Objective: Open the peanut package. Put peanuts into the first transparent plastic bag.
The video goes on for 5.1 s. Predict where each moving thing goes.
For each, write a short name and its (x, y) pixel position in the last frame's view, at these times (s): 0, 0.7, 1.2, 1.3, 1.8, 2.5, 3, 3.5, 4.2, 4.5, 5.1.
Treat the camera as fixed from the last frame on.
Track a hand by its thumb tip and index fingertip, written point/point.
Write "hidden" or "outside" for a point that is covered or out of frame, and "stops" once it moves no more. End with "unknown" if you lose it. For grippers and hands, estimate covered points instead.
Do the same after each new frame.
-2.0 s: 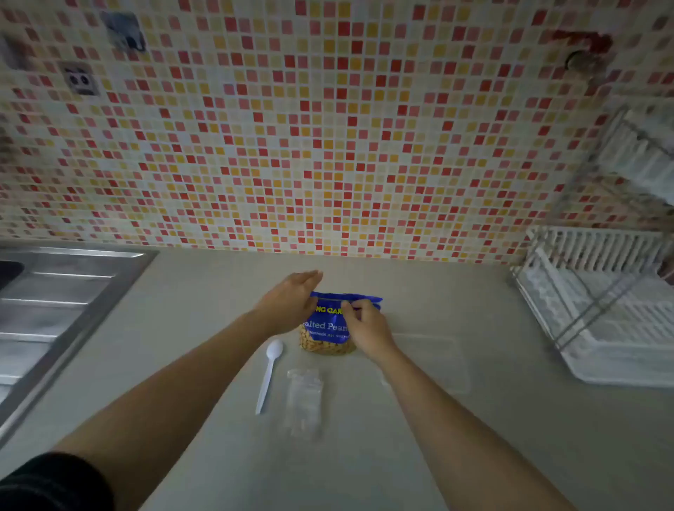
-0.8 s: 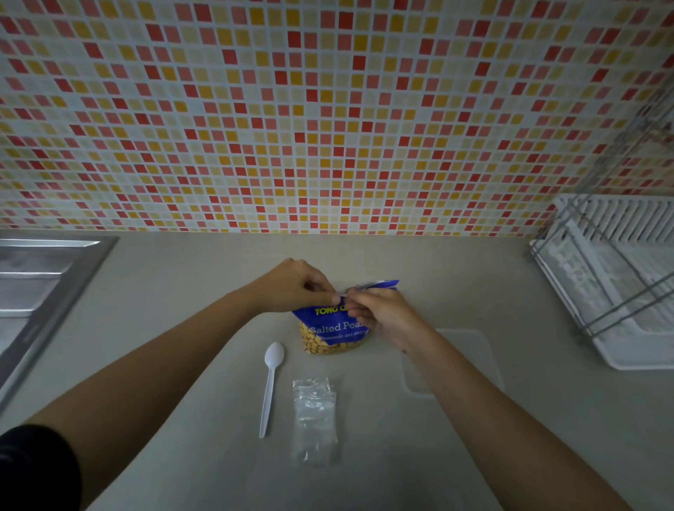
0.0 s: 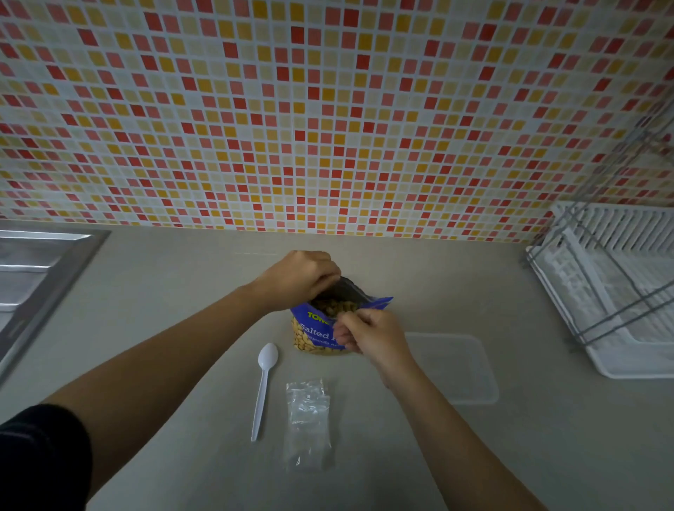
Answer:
blue peanut package: (331, 318) (335, 319) (335, 321) (332, 321) (332, 325) (335, 343) stops
small transparent plastic bag: (307, 424) (307, 424) (307, 424) (307, 424) (310, 419) (340, 323) (350, 314) (354, 311) (355, 305) (365, 314) (372, 316)
left hand: (338, 275)/(334, 277) (321, 312)/(338, 280) (306, 336)/(307, 332) (310, 377)/(310, 373) (304, 410)/(302, 401) (305, 320)/(314, 322) (314, 314)/(319, 307) (310, 301)/(319, 305) (310, 289)/(322, 291) (324, 295)/(335, 297) (317, 281)/(323, 287)
right hand: (340, 314)/(334, 327) (352, 326)/(360, 284) (353, 321)/(362, 283) (355, 321)/(365, 284) (355, 322)/(368, 283) (354, 335)/(366, 302) (373, 320)/(385, 285) (387, 306)/(394, 286) (389, 307)/(401, 278) (345, 354)/(368, 277) (346, 330)/(363, 290)

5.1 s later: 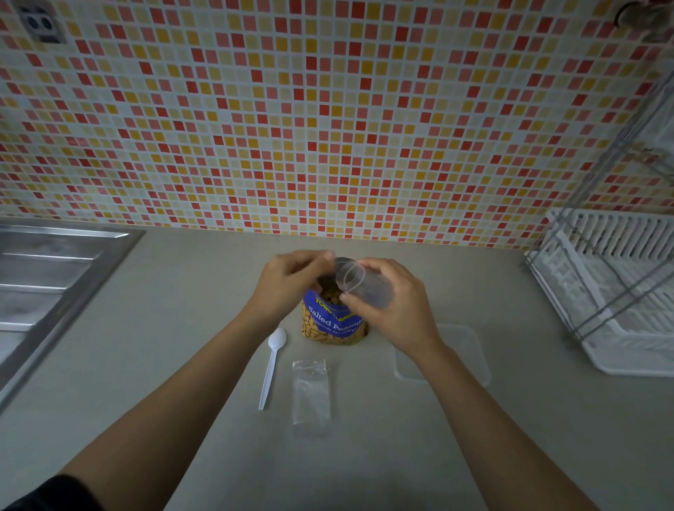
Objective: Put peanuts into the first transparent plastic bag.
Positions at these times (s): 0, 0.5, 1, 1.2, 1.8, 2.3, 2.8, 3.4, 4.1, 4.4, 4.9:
white plastic spoon: (272, 366) (271, 366) (268, 271) (299, 245) (314, 267) (317, 277) (306, 265) (311, 223) (321, 284) (326, 277) (310, 268)
small transparent plastic bag: (365, 286) (370, 287) (380, 281) (383, 278) (377, 277) (379, 281) (385, 276) (359, 269) (371, 283) (377, 283) (383, 278)
left hand: (319, 254)/(325, 261) (276, 370)/(261, 364) (262, 276)/(266, 277) (290, 247)/(285, 242) (320, 259)/(316, 265) (309, 255)/(310, 268) (277, 245)/(287, 254) (298, 194)/(304, 208) (321, 258)/(316, 269) (313, 252)/(318, 267) (281, 244)/(289, 253)
right hand: (343, 294)/(358, 263) (346, 291)/(367, 263) (357, 281)/(378, 258) (361, 275)/(382, 255) (354, 278)/(374, 258) (359, 281)/(375, 264) (362, 282)/(380, 256) (335, 276)/(354, 252) (354, 275)/(370, 264) (358, 275)/(374, 265) (362, 282)/(382, 259)

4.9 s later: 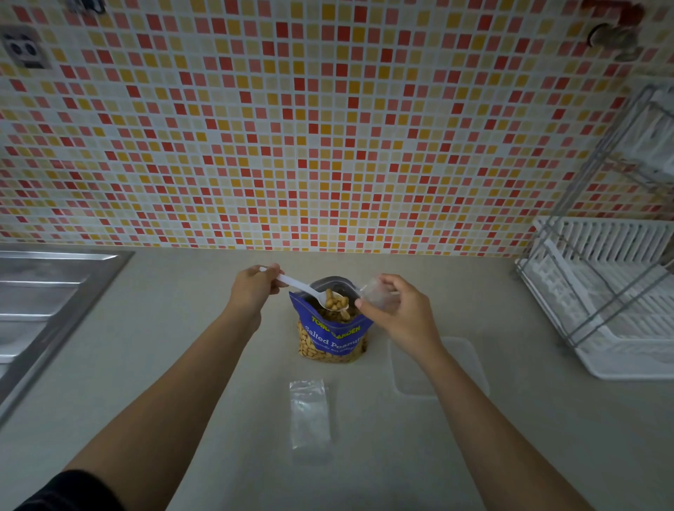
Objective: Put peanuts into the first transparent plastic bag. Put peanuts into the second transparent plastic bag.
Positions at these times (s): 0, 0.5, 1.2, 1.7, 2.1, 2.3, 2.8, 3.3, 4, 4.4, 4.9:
white plastic spoon: (304, 288) (317, 248) (307, 300) (299, 293) stops
small transparent plastic bag: (379, 296) (361, 294) (390, 307) (449, 343) (514, 414) (518, 444) (503, 463) (507, 472) (479, 457) stops
small transparent plastic bag: (310, 416) (310, 416) (310, 416) (310, 416) (310, 416) (310, 416) (310, 416) (310, 416) (310, 416) (312, 421) (343, 393)
left hand: (275, 264)/(283, 273) (299, 215)/(304, 229) (302, 282)/(291, 275) (428, 359)/(428, 344) (479, 419)/(477, 413) (493, 451)/(484, 443) (476, 465)/(456, 434) (448, 461)/(439, 434) (300, 417)/(303, 391) (306, 408)/(302, 387) (322, 380)/(318, 380)
right hand: (357, 300)/(377, 275) (334, 293)/(354, 272) (376, 277)/(394, 288) (418, 308)/(437, 319) (495, 376)/(497, 378) (496, 405)/(500, 406) (488, 450)/(482, 433) (481, 443)/(465, 431) (353, 465)/(368, 422) (352, 464)/(368, 418) (346, 412)/(357, 395)

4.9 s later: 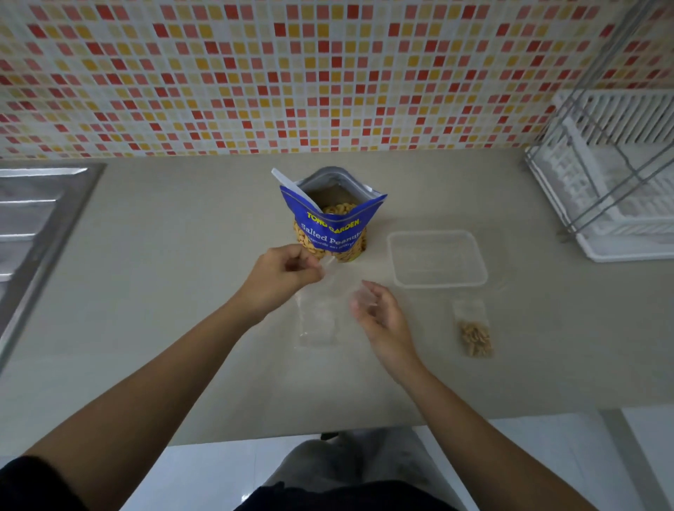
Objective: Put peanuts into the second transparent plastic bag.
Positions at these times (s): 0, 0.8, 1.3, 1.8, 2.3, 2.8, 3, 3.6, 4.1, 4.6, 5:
white plastic spoon: (298, 191) (298, 191) (298, 191) (300, 194) (302, 197) (304, 200) (321, 198) (320, 199) (321, 194) (322, 193) (306, 187)
small transparent plastic bag: (344, 282) (370, 229) (371, 196) (360, 174) (362, 177) (385, 169) (388, 168) (382, 181) (387, 189) (390, 188) (389, 182)
left hand: (322, 271)/(319, 271) (329, 230)/(350, 188) (333, 191)/(341, 183) (315, 164)/(325, 166) (331, 171)/(338, 172) (303, 166)/(283, 157) (322, 167)/(316, 169) (313, 176)/(315, 183) (298, 170)/(310, 177) (301, 168)/(312, 178) (276, 163)/(281, 169)
right hand: (348, 299)/(358, 284) (399, 226)/(407, 190) (390, 206)/(402, 192) (389, 176)/(397, 158) (336, 204)/(352, 147) (357, 180)/(371, 150) (362, 175)/(374, 154) (361, 190)/(369, 176) (365, 195)/(373, 179) (365, 193)/(373, 180) (361, 192)/(375, 163)

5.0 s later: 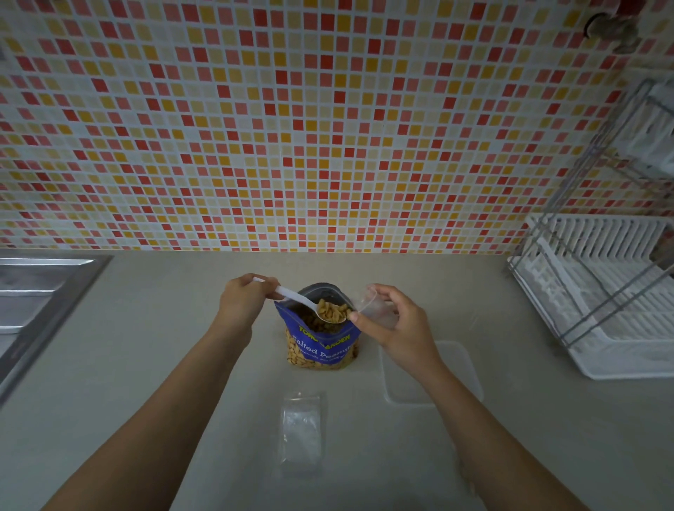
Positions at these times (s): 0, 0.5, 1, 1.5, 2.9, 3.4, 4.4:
white plastic spoon: (300, 298) (283, 269) (279, 240) (302, 309) (284, 291) (298, 271) (290, 309)
small transparent plastic bag: (378, 309) (352, 307) (350, 294) (365, 304) (355, 312) (338, 304) (377, 309)
left hand: (272, 280)/(277, 284) (249, 245)/(254, 246) (258, 219)/(263, 228) (293, 292)/(300, 300) (253, 271)/(259, 275) (285, 240)/(290, 252) (291, 288)/(273, 272)
right hand: (351, 316)/(365, 286) (328, 317)/(345, 285) (325, 297)/(344, 275) (340, 306)/(354, 287) (334, 322)/(352, 289) (312, 310)/(332, 282) (368, 287)/(398, 302)

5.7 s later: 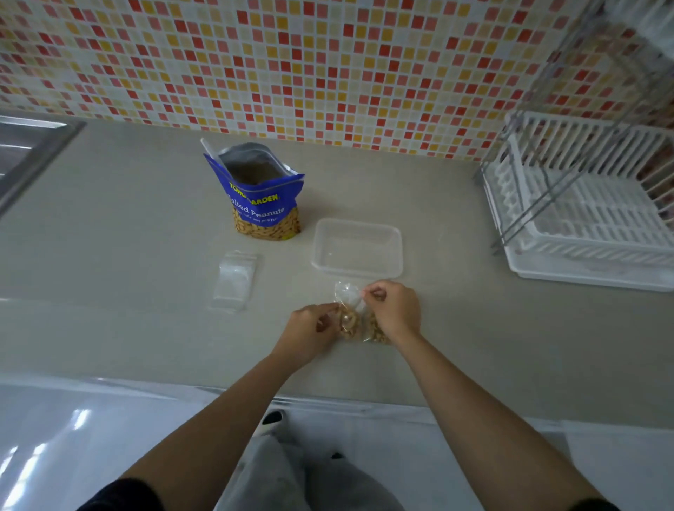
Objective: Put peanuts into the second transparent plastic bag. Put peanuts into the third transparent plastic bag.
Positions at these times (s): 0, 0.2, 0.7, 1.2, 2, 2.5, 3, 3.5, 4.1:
small transparent plastic bag: (349, 311) (352, 318) (363, 324) stops
small transparent plastic bag: (235, 280) (235, 280) (235, 280) (239, 281) (232, 274) (242, 224) (249, 172) (252, 143) (251, 144)
left hand: (336, 326)/(341, 307) (337, 328)/(337, 315) (239, 278)/(243, 266) (225, 276)/(233, 263) (223, 266)/(215, 263) (223, 212)/(210, 195) (212, 154)/(210, 122) (218, 130)/(220, 108) (217, 127)/(223, 121)
right hand: (362, 293)/(362, 293) (359, 298)/(361, 294) (285, 280)/(287, 273) (243, 285)/(255, 263) (234, 273)/(245, 256) (254, 218)/(244, 208) (268, 172)/(290, 151) (265, 135)/(286, 106) (254, 136)/(284, 96)

